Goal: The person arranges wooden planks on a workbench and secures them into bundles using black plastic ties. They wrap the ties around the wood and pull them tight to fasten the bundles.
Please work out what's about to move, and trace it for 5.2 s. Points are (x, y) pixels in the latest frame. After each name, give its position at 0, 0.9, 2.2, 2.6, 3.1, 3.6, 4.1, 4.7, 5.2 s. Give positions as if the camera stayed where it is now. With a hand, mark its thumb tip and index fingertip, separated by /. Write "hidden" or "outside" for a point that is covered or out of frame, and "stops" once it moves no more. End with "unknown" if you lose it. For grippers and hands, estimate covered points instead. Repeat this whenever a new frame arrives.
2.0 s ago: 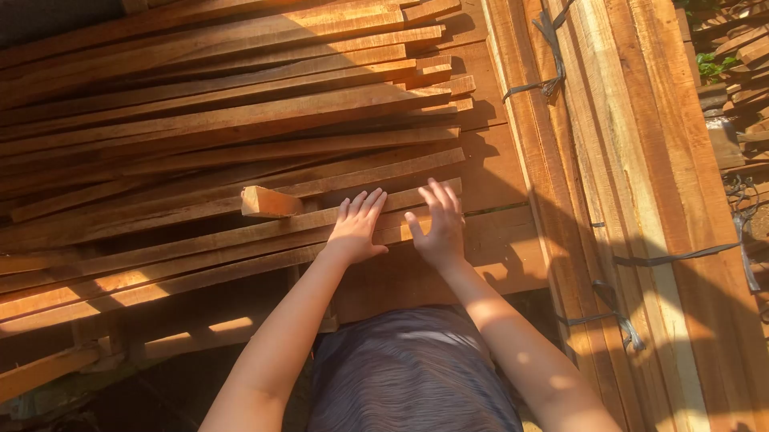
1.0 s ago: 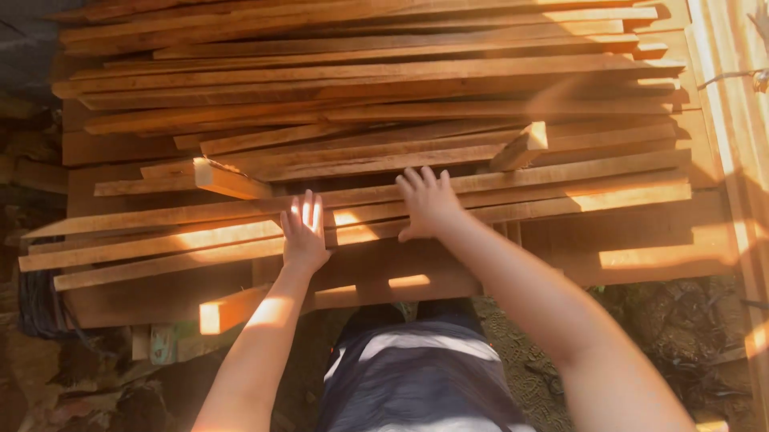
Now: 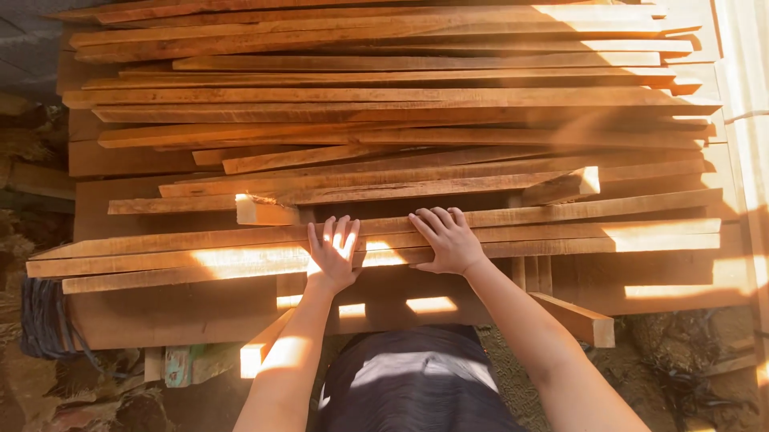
bundle of long wooden planks: (387, 241) (385, 243) (354, 242) (319, 258) (288, 257) (306, 248) (325, 244) (353, 255) (385, 243)
left hand: (358, 269)/(357, 220) (398, 284)/(391, 274) (360, 321)/(369, 318) (192, 312)/(228, 304) (136, 284)/(191, 271) (197, 285)/(214, 268) (201, 285)/(212, 284) (258, 292)/(266, 297) (424, 214)/(409, 223)
right hand: (420, 268)/(412, 214) (398, 244)/(420, 218) (361, 257)/(338, 222) (211, 273)/(207, 239) (130, 262)/(201, 255) (105, 235)/(168, 242) (129, 240)/(174, 239) (355, 275)/(357, 255) (447, 205)/(461, 214)

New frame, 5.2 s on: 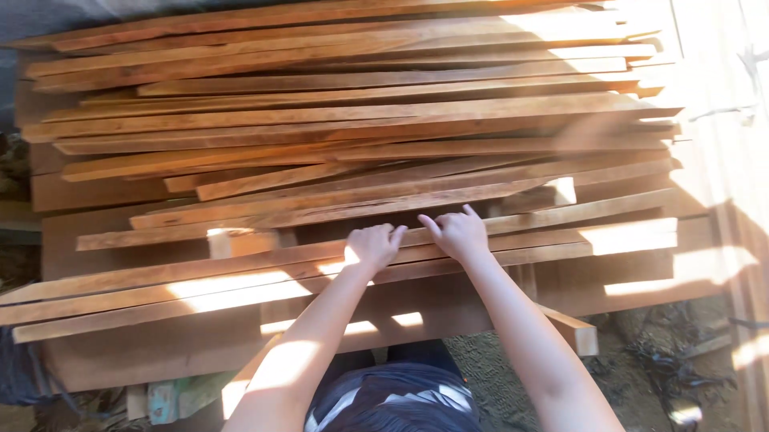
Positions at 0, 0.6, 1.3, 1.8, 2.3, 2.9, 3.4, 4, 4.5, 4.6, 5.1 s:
bundle of long wooden planks: (367, 262) (388, 253) (390, 252) (389, 255) (392, 257) (387, 257) (388, 256) (381, 259) (380, 260) (380, 257) (373, 258)
left hand: (402, 231)/(388, 239) (397, 218)/(388, 238) (396, 216)/(393, 224) (417, 219)/(408, 233) (420, 216)/(410, 225) (425, 219)/(412, 232) (433, 275)/(427, 217) (417, 276)/(420, 219) (418, 276)/(421, 221) (417, 276)/(421, 221) (396, 285)/(377, 227)
right hand: (424, 220)/(438, 226) (427, 211)/(447, 226) (435, 212)/(443, 220) (437, 212)/(451, 224) (442, 213)/(451, 222) (434, 226)/(440, 212) (445, 229)/(451, 211) (495, 220)/(478, 239) (498, 227)/(478, 238) (496, 227)/(477, 238) (441, 285)/(445, 267)

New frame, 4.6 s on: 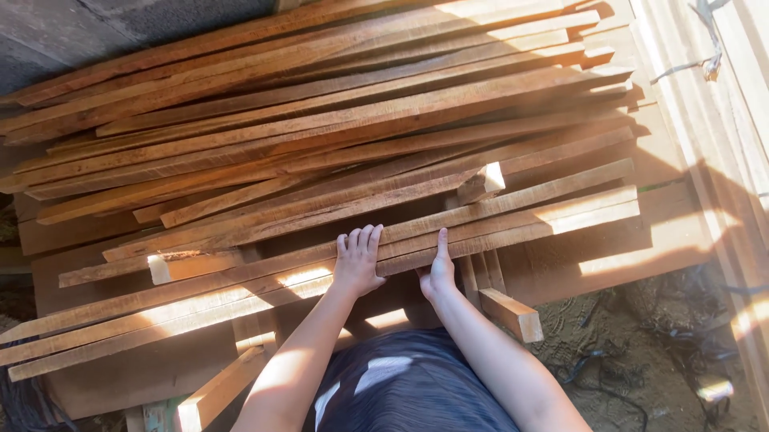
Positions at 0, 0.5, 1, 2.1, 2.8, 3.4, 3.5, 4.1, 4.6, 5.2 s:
bundle of long wooden planks: (342, 264) (336, 265) (330, 268) (338, 278) (334, 275) (331, 277) (331, 278) (322, 284) (305, 280) (305, 280)
left hand: (381, 280)/(378, 226) (358, 290)/(333, 236) (302, 287)/(314, 289) (281, 279)/(300, 277) (330, 303)/(300, 267) (314, 300)/(304, 273) (303, 310)/(293, 279) (227, 313)/(227, 286) (173, 332)/(160, 315) (60, 401)/(63, 395)
right hand: (447, 227)/(439, 238) (388, 290)/(393, 271) (306, 260)/(348, 248) (325, 275)/(343, 256) (351, 308)/(348, 255) (328, 303)/(340, 251) (329, 305)/(340, 252) (326, 304)/(337, 253) (191, 337)/(185, 318) (26, 429)/(34, 408)

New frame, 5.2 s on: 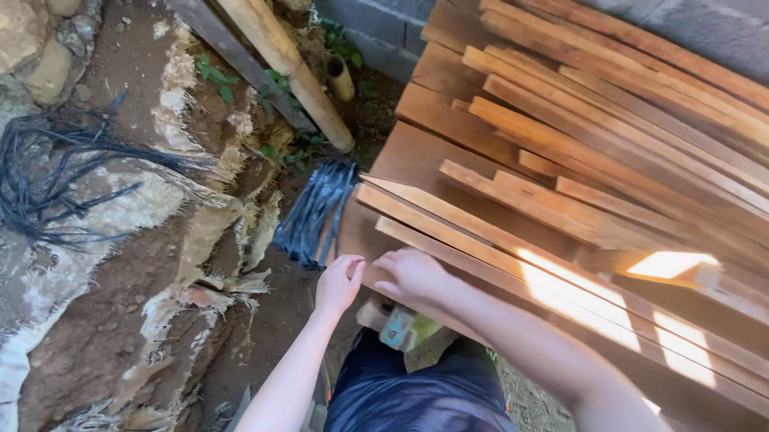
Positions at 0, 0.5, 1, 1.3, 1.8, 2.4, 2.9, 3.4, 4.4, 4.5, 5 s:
black plastic tie: hidden (333, 211) (331, 214) (330, 206) (337, 211) (448, 213) (583, 284) (596, 339) (581, 339) (572, 349) (563, 336)
left hand: (365, 267)/(364, 262) (309, 233)/(303, 228) (307, 236)/(305, 235) (306, 232)/(305, 233) (317, 233)/(312, 232) (321, 232)/(313, 229) (426, 278)/(429, 281) (484, 294)/(504, 289) (526, 308)/(514, 308) (535, 317)/(528, 319) (506, 333)/(514, 339)
right hand: (377, 286)/(378, 268) (320, 227)/(327, 224) (325, 216)/(327, 223) (318, 209)/(325, 211) (333, 217)/(335, 219) (450, 213)/(447, 216) (567, 252)/(565, 261) (574, 245)/(575, 260) (563, 262)/(553, 249) (590, 296)/(584, 275) (597, 342)/(593, 328)

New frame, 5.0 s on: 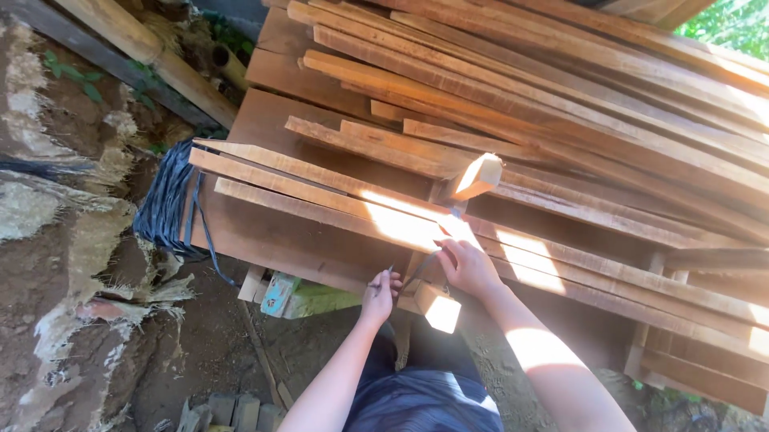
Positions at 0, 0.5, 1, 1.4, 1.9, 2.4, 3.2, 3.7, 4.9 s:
black plastic tie: (425, 262) (425, 268) (411, 221) (383, 179) (376, 164) (394, 189) (403, 193) (410, 197) (406, 204)
left hand: (385, 273)/(398, 278) (388, 286)/(391, 287) (391, 287)/(394, 279) (401, 221)/(405, 216) (402, 192)/(410, 199) (405, 194)/(401, 209) (419, 191)/(408, 196) (415, 190)/(399, 200) (406, 206)/(404, 204)
right hand: (441, 256)/(438, 245) (444, 262)/(442, 259) (424, 223)/(419, 217) (407, 181)/(407, 182) (395, 165)/(385, 190) (421, 197)/(413, 195) (406, 199)/(414, 211) (413, 186)/(408, 195) (420, 205)/(411, 203)

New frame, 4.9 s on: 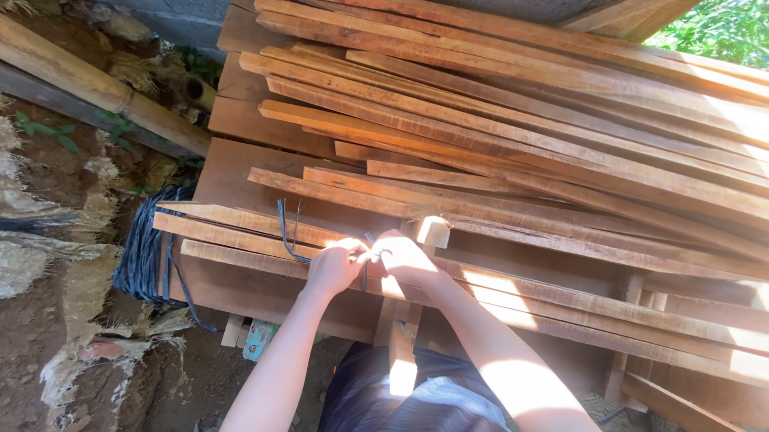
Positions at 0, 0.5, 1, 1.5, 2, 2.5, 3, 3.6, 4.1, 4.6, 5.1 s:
left hand: (365, 258)/(365, 254) (363, 248)/(356, 252) (371, 267)/(365, 284) (364, 262)/(365, 276) (351, 231)/(341, 233) (354, 260)/(348, 270) (369, 271)/(371, 292) (368, 274)/(365, 293) (371, 274)/(369, 296) (369, 276)/(370, 301) (373, 276)/(381, 287)
right hand: (381, 254)/(372, 252) (375, 251)/(372, 245) (374, 237)/(377, 248) (376, 226)/(371, 239) (377, 224)/(377, 232) (384, 213)/(375, 223) (378, 223)/(372, 238) (378, 225)/(382, 237) (375, 213)/(374, 226) (380, 234)/(370, 243) (369, 225)/(371, 233)

